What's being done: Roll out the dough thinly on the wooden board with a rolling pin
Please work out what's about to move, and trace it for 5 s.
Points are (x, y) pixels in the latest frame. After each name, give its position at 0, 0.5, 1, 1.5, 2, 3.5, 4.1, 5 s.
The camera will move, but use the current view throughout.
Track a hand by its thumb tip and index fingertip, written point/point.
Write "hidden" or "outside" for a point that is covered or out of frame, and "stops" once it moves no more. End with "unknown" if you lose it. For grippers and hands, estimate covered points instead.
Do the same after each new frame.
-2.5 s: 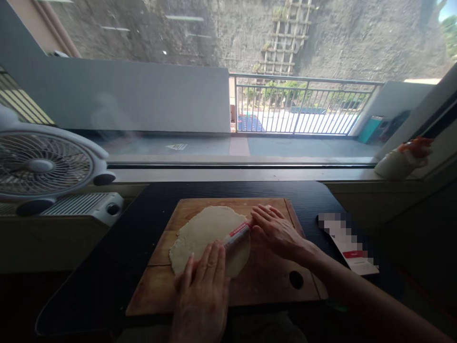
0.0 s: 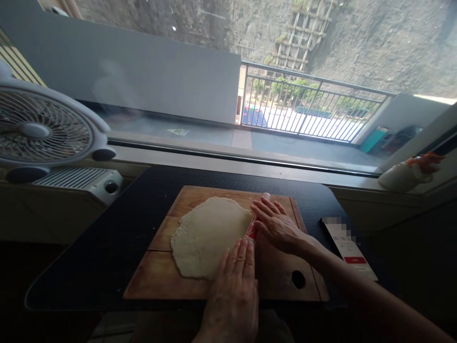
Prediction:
wooden rolling pin with red label: (251, 234) (255, 236) (235, 236) (237, 225) (244, 232) (254, 270) (252, 261) (229, 240)
left hand: (251, 279)/(254, 246) (264, 285)/(264, 251) (238, 281)/(236, 250) (219, 225)/(218, 211) (224, 228)/(219, 212) (219, 309)/(224, 272) (216, 261)/(216, 235) (229, 206)/(224, 195)
right hand: (256, 222)/(250, 206) (259, 222)/(254, 206) (224, 213)/(223, 203) (241, 207)/(243, 203) (245, 230)/(247, 212) (259, 284)/(250, 257) (287, 275)/(278, 256) (254, 271)/(245, 249)

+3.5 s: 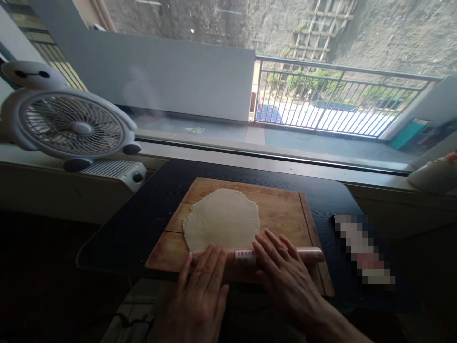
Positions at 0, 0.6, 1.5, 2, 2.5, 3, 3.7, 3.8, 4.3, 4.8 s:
wooden rolling pin with red label: (256, 257) (255, 249) (234, 229) (227, 231) (214, 248) (210, 249) (195, 237) (192, 234) (190, 245) (193, 246)
left hand: (222, 288)/(228, 256) (221, 246)/(222, 223) (236, 197)/(232, 187) (229, 202)/(225, 191) (207, 218)/(209, 203) (188, 251)/(188, 223) (176, 265)/(184, 241) (174, 259)/(183, 236) (169, 279)/(180, 252) (169, 289)/(181, 261)
right hand: (261, 271)/(252, 245) (290, 266)/(281, 247) (256, 258)/(248, 237) (253, 259)/(243, 238) (245, 281)/(230, 261) (243, 281)/(230, 267) (205, 200)/(203, 194) (188, 190)/(192, 183) (195, 204)/(191, 199) (210, 212)/(203, 206)

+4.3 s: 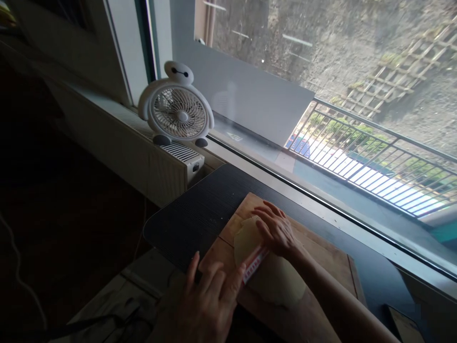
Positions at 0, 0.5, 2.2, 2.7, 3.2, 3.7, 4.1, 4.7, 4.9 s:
wooden rolling pin with red label: (251, 264) (254, 267) (230, 250) (225, 252) (237, 269) (242, 253) (231, 230) (231, 232) (246, 237)
left hand: (231, 294)/(247, 269) (233, 307)/(250, 281) (197, 294)/(213, 263) (199, 312)/(212, 275) (213, 326)/(225, 287) (214, 267)/(234, 247) (214, 241)/(227, 225) (229, 238)/(239, 223) (259, 241)/(267, 229)
right hand: (259, 221)/(252, 213) (270, 236)/(261, 225) (241, 205)/(240, 195) (221, 201)/(223, 189) (239, 215)/(233, 208) (266, 245)/(267, 223) (254, 208)/(252, 199) (254, 205)/(253, 195) (279, 247)/(281, 227)

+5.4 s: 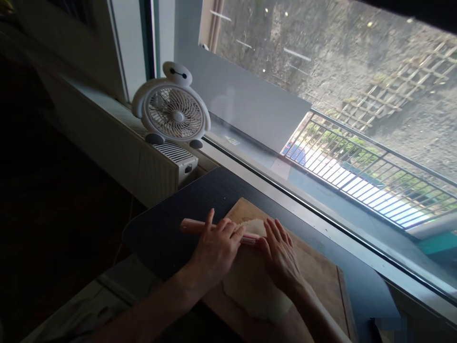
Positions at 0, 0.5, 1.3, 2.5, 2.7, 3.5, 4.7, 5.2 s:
wooden rolling pin with red label: (234, 235) (232, 226) (230, 229) (232, 234) (239, 221) (285, 252) (291, 245) (290, 246)
left hand: (239, 236)/(246, 224) (238, 231)/(245, 218) (240, 232)/(245, 217) (249, 232)/(251, 224) (253, 218)/(247, 219) (273, 231)/(271, 218) (293, 217)/(286, 209) (290, 220)/(283, 214)

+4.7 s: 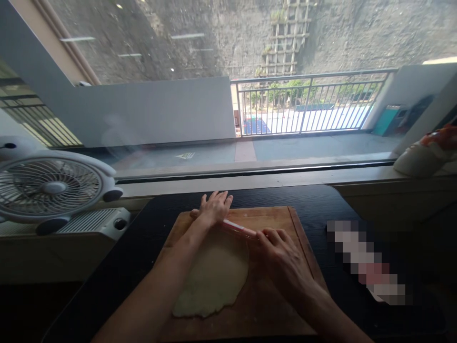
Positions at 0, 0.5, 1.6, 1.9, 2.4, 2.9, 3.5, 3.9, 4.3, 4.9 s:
wooden rolling pin with red label: (234, 227) (235, 228) (234, 246) (241, 229) (241, 230) (237, 243) (235, 245) (233, 249) (241, 229) (243, 230)
left hand: (231, 200)/(228, 195) (230, 204)/(229, 201) (220, 226)/(219, 213) (238, 202)/(233, 197) (238, 205)/(232, 199) (226, 218)/(221, 207) (224, 222)/(220, 212) (223, 226)/(220, 213) (241, 204)/(235, 198) (243, 201)/(236, 196)
right hand: (268, 249)/(255, 234) (272, 251)/(261, 234) (277, 277)/(262, 253) (280, 256)/(270, 238) (279, 255)/(271, 239) (277, 271)/(265, 251) (270, 271)/(259, 253) (275, 280)/(260, 257) (280, 256)/(271, 239) (284, 255)/(276, 239)

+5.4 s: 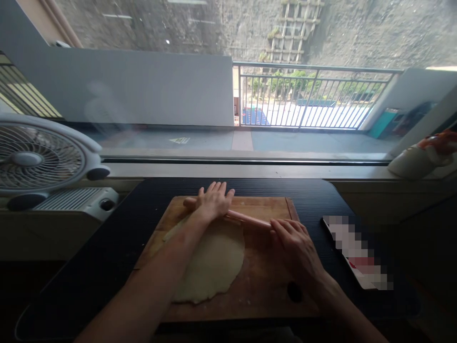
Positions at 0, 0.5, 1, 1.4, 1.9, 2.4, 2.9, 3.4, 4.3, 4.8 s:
wooden rolling pin with red label: (235, 215) (208, 225) (200, 226) (197, 217) (197, 211) (187, 214) (170, 228) (164, 253) (156, 274) (146, 303)
left hand: (232, 192)/(225, 185) (196, 242)/(190, 218) (184, 233)/(178, 213) (181, 219)/(179, 205) (179, 204)/(178, 198) (166, 212)/(164, 202) (142, 260)/(146, 238) (145, 274)/(146, 256) (135, 315)/(133, 289) outside
right hand: (274, 234)/(268, 224) (230, 206)/(232, 208) (208, 220)/(210, 205) (203, 202)/(207, 194) (199, 195)/(203, 190) (184, 192)/(190, 189) (166, 205)/(174, 200) (164, 228)/(168, 215) (150, 234)/(157, 218) (164, 216)/(170, 205)

